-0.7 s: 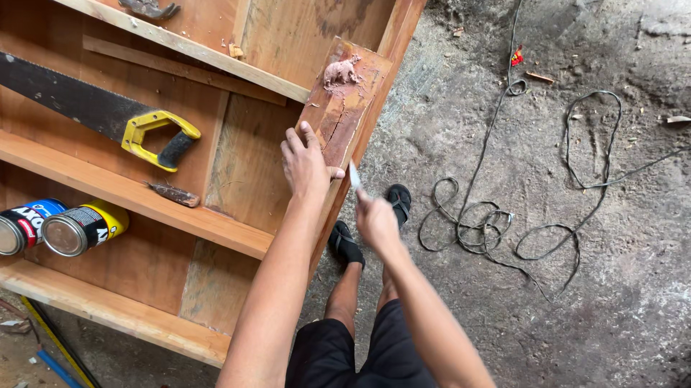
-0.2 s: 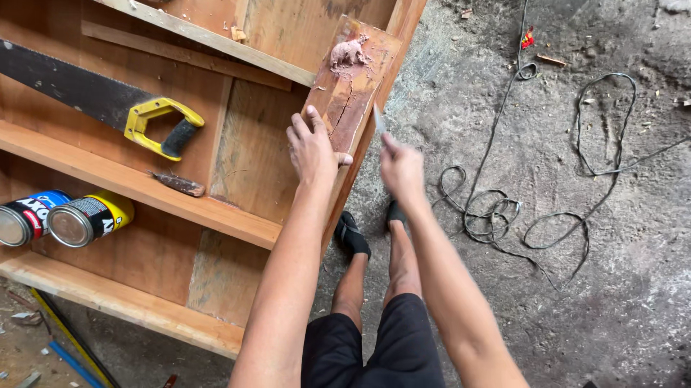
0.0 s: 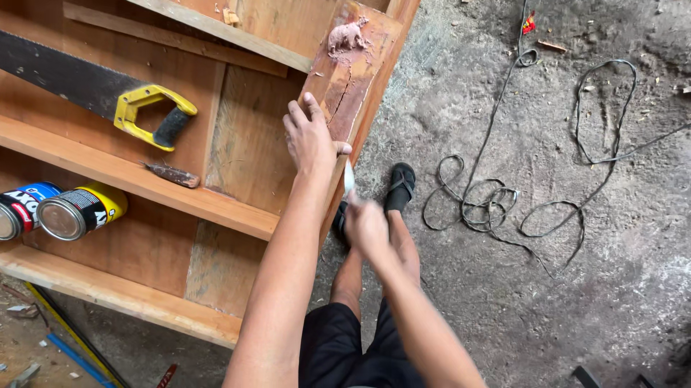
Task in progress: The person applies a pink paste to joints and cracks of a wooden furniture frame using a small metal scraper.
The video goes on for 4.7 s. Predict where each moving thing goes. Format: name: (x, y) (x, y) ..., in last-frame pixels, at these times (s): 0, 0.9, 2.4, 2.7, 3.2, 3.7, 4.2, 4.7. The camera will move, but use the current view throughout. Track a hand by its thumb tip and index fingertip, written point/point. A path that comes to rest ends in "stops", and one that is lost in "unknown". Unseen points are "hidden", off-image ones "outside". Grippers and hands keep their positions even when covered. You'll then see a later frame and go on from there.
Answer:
small metal scraper: (349, 179) hidden (424, 55) (383, 123) (407, 58) outside hidden hidden
right hand: (349, 210)/(349, 193) (377, 224)/(364, 204) (445, 79)/(437, 68) (418, 128)/(400, 120) (450, 42)/(436, 27) (466, 11)/outside (477, 27)/(465, 16) outside

